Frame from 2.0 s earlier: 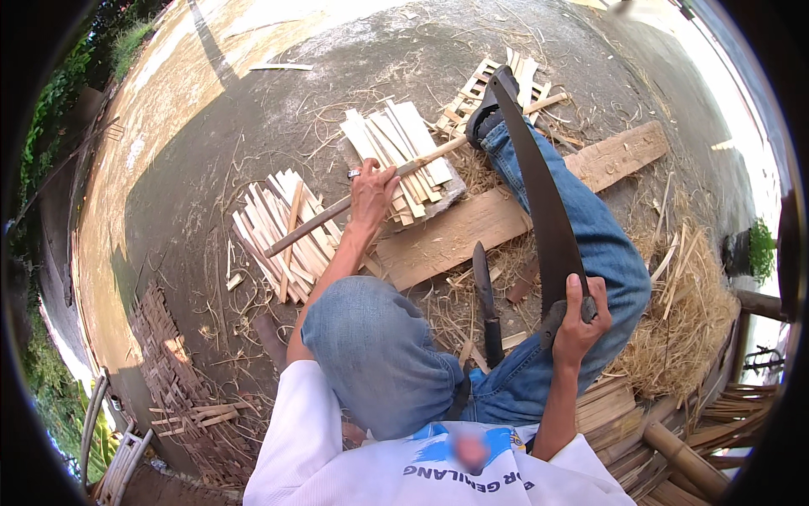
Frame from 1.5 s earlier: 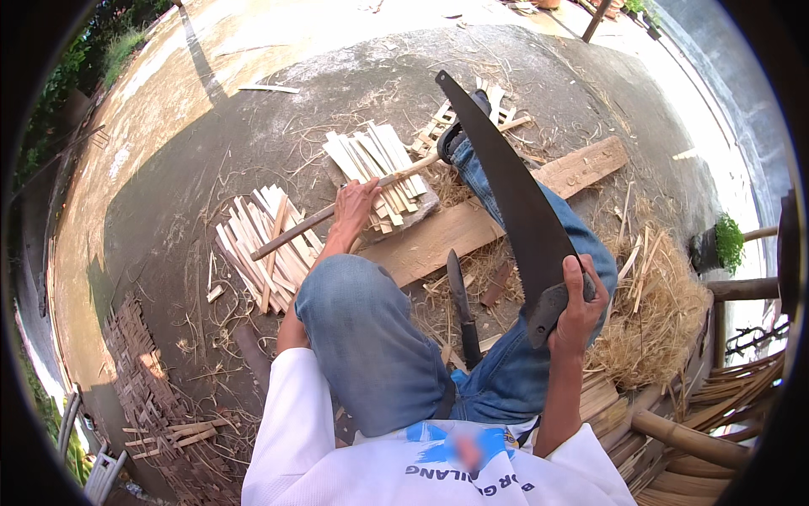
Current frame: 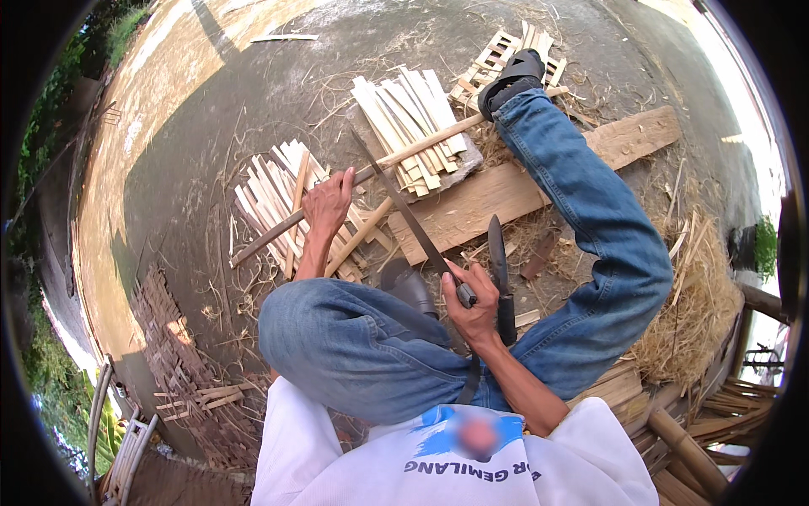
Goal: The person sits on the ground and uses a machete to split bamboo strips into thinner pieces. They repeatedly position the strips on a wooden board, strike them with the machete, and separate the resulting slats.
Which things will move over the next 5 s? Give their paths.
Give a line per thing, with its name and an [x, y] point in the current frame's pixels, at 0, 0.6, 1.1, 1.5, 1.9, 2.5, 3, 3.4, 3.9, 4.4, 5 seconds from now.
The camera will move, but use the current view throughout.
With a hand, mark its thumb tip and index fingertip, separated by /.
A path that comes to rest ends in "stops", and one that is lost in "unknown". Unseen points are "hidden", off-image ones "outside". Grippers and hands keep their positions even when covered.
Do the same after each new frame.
dark hand saw: [416, 228] [409, 223] [389, 195] [390, 191] [403, 213] [404, 200] [422, 232] [404, 207] [391, 206] [492, 196] [520, 234]
dark brown flat stick: [301, 216] [301, 219] [302, 225] [306, 221] [307, 225] [311, 218] [321, 219] [321, 219] [302, 247] [337, 220] [361, 156]
long tan bamboo pole: [432, 139] [426, 141] [421, 143] [425, 141] [422, 144] [433, 140] [432, 139] [432, 139] [461, 126] stops
left hand: [351, 171]/[342, 189] [353, 173]/[344, 193] [355, 175]/[347, 195] [357, 175]/[347, 197] [353, 179]/[347, 197] [357, 174]/[352, 195] [351, 176]/[350, 194] [353, 171]/[352, 194] [340, 192]/[336, 217] [359, 193]/[355, 189] [382, 154]/[380, 160]
right hand: [448, 278]/[449, 260] [436, 266]/[436, 251] [417, 237]/[417, 218] [418, 236]/[417, 216] [434, 269]/[431, 248] [435, 261]/[434, 242] [445, 282]/[442, 261] [440, 265]/[437, 245] [426, 251]/[425, 234] [514, 257]/[515, 249] [540, 306]/[541, 301]

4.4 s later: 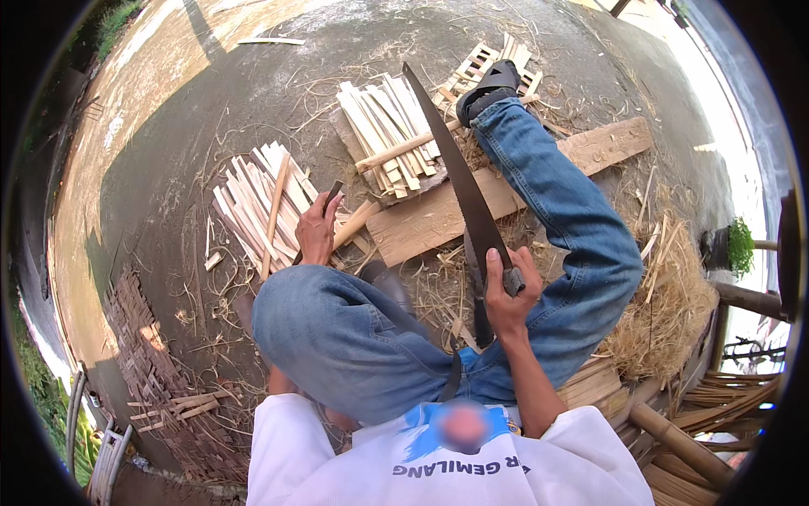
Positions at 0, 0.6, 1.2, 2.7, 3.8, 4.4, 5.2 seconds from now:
dark hand saw: [470, 196] [509, 245] [527, 231] [541, 217] [481, 231] [461, 228] [461, 228]
dark brown flat stick: [316, 221] [341, 159] [256, 240] [359, 178] [317, 222] [299, 238] [313, 236]
long tan bamboo pole: [447, 128] [447, 128] [447, 128] [432, 138] [396, 183] [332, 179] [319, 201]
left hand: [339, 196]/[334, 192] [362, 158]/[359, 165] [319, 171]/[288, 172] [432, 145]/[428, 136] [388, 194]/[387, 182] [325, 200]/[320, 189] [320, 226]/[310, 213]
right hand: [492, 252]/[492, 245] [518, 299]/[519, 295] [546, 277]/[541, 281] [550, 272]/[545, 281] [451, 295]/[474, 265] [434, 177]/[436, 179] [372, 155]/[377, 160]

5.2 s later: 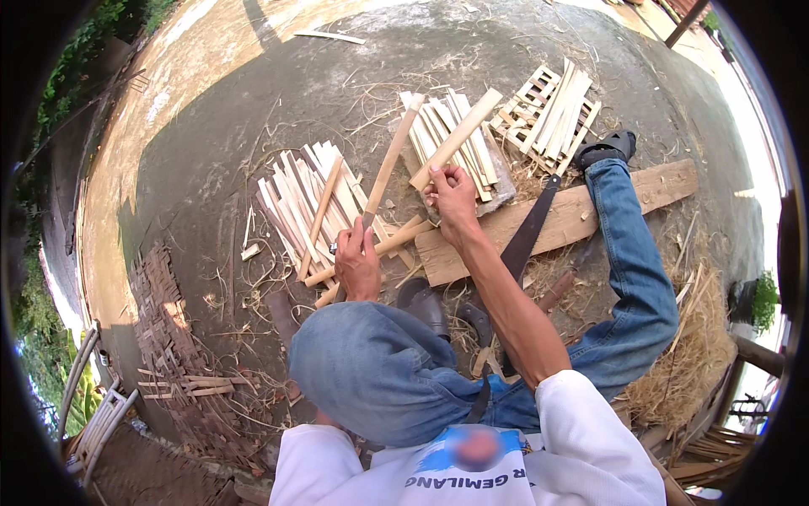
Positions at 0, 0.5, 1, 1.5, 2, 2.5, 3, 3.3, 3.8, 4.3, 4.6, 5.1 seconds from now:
dark brown flat stick: [360, 240] [376, 224] [380, 222] [371, 226] [321, 271] [330, 233] [360, 234] [350, 238] [333, 234] [348, 225] [394, 216] [471, 91]
long tan bamboo pole: [372, 207] [387, 204] [389, 205] [383, 205] [379, 192] [412, 197] [418, 196] [422, 199] [429, 198] [416, 234] [396, 238] [379, 222]
short pale flat bamboo slat: [456, 138] [421, 143] [423, 148] [438, 150] [451, 153] stops
left hand: [369, 232]/[359, 216] [384, 228]/[375, 212] [385, 229]/[377, 212] [378, 228]/[371, 211] [371, 211]/[367, 195] [410, 208]/[409, 191] [421, 227]/[437, 204] [425, 236]/[446, 215] [410, 230]/[425, 207] [423, 241]/[438, 214] [394, 255]/[400, 227] [378, 238]/[366, 230]
right hand: [431, 167]/[435, 173] [399, 184]/[408, 189] [401, 186]/[410, 191] [420, 179]/[427, 184] [440, 179]/[446, 187] [447, 172]/[456, 158] [460, 204]/[481, 205] [466, 210]/[483, 214] [456, 219]/[467, 207] [432, 243]/[439, 224] [446, 231]/[450, 232] [500, 201]/[487, 203]

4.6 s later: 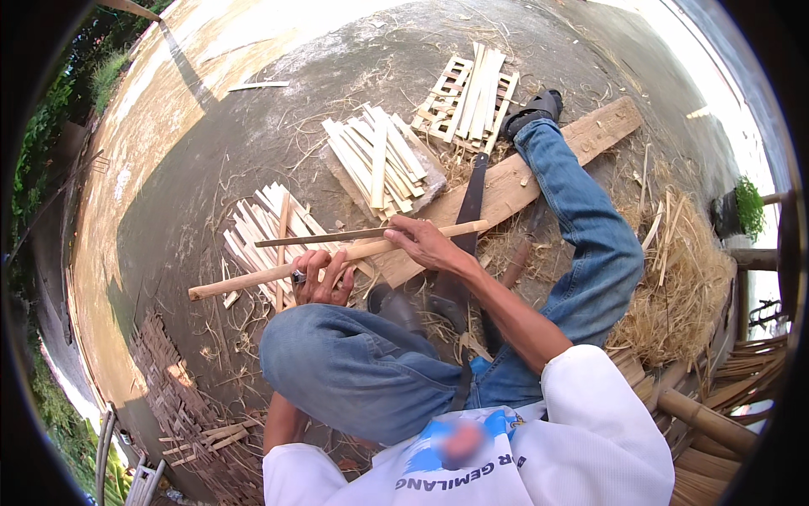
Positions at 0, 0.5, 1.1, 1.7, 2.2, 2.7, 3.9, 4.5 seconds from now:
dark brown flat stick: [336, 237] [367, 107] [364, 160] [359, 170] [366, 166] [378, 159] [299, 142] [261, 191]
long tan bamboo pole: [341, 256] [328, 246] [335, 234] [341, 229] [352, 230] [359, 237] [330, 218] [342, 214]
left hand: [345, 271]/[341, 245] [330, 260]/[319, 256] [335, 243]/[339, 245] [343, 237]/[345, 238] [352, 235]/[355, 234] [359, 237]/[365, 235] [323, 206]/[333, 201] [295, 202]/[302, 194]
right hand: [385, 238]/[392, 238] [419, 195]/[411, 201] [372, 246]/[364, 255] [364, 259]/[357, 268] [364, 255]/[355, 266] [363, 257]/[363, 272] [366, 248]/[367, 252] [321, 201]/[332, 207]

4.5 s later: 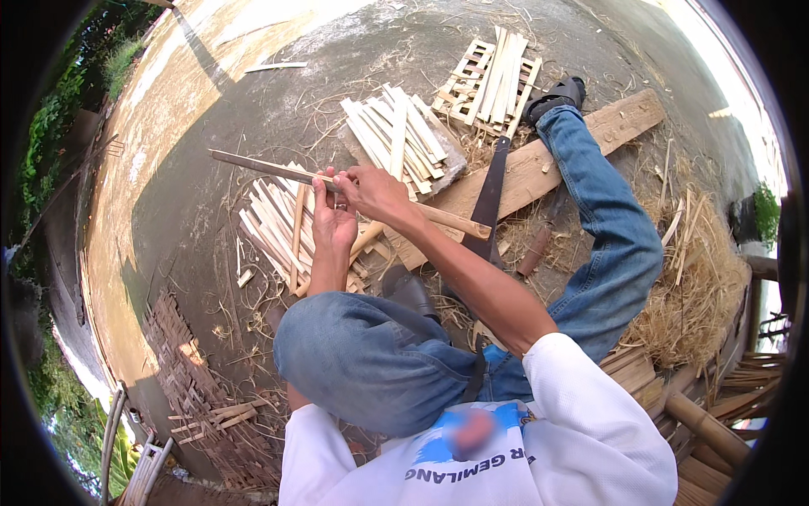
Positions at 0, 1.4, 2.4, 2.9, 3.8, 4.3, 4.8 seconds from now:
dark hand saw: [482, 225] [482, 225] [482, 225] [482, 225] [482, 225] [469, 240] [454, 272]
dark brown flat stick: [278, 170] [357, 286] [378, 258] [377, 254] [300, 265] [297, 267] [297, 258]
long tan bamboo pole: [360, 194] [389, 250] [387, 242] [387, 238] [360, 197] stops
short pale flat bamboo slat: [398, 139] [398, 134] [419, 191] [421, 188] [507, 238] stops
left hand: [313, 181]/[320, 174] [376, 268]/[373, 279] [380, 251]/[380, 265] [380, 249]/[380, 258] [356, 204]/[351, 220] [351, 208]/[346, 224] [354, 204]/[349, 217]
right hand: [338, 179]/[350, 187] [397, 146]/[410, 143] [414, 204]/[420, 206] [417, 200]/[422, 202] [463, 282]/[473, 273] [466, 298]/[471, 279] [465, 299]/[478, 274]

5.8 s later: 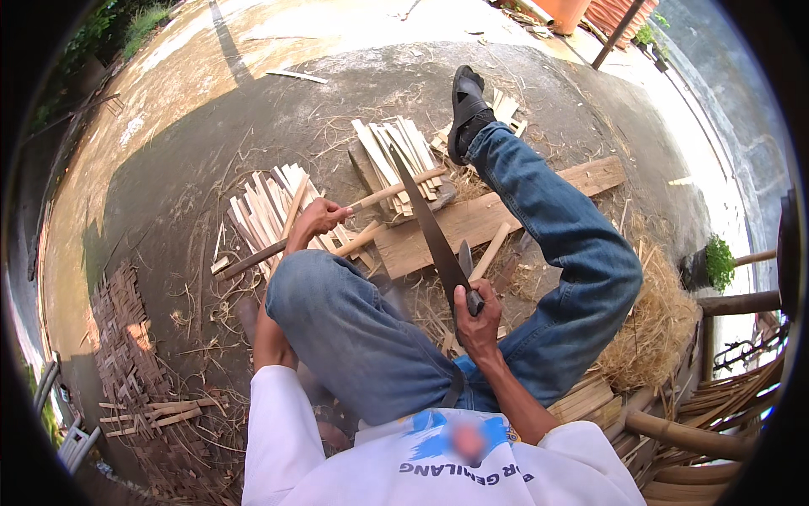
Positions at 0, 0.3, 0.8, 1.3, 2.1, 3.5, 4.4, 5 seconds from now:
dark hand saw: [436, 240] [410, 233] [399, 237] [399, 234] [399, 243] [395, 249] [378, 217] [374, 207]
right hand: [459, 288]/[465, 294] [441, 282]/[448, 283] [427, 282]/[429, 268] [426, 283]/[424, 266] [428, 291]/[426, 274] [420, 290]/[416, 276] [406, 273]/[403, 254] [395, 249]/[397, 232]

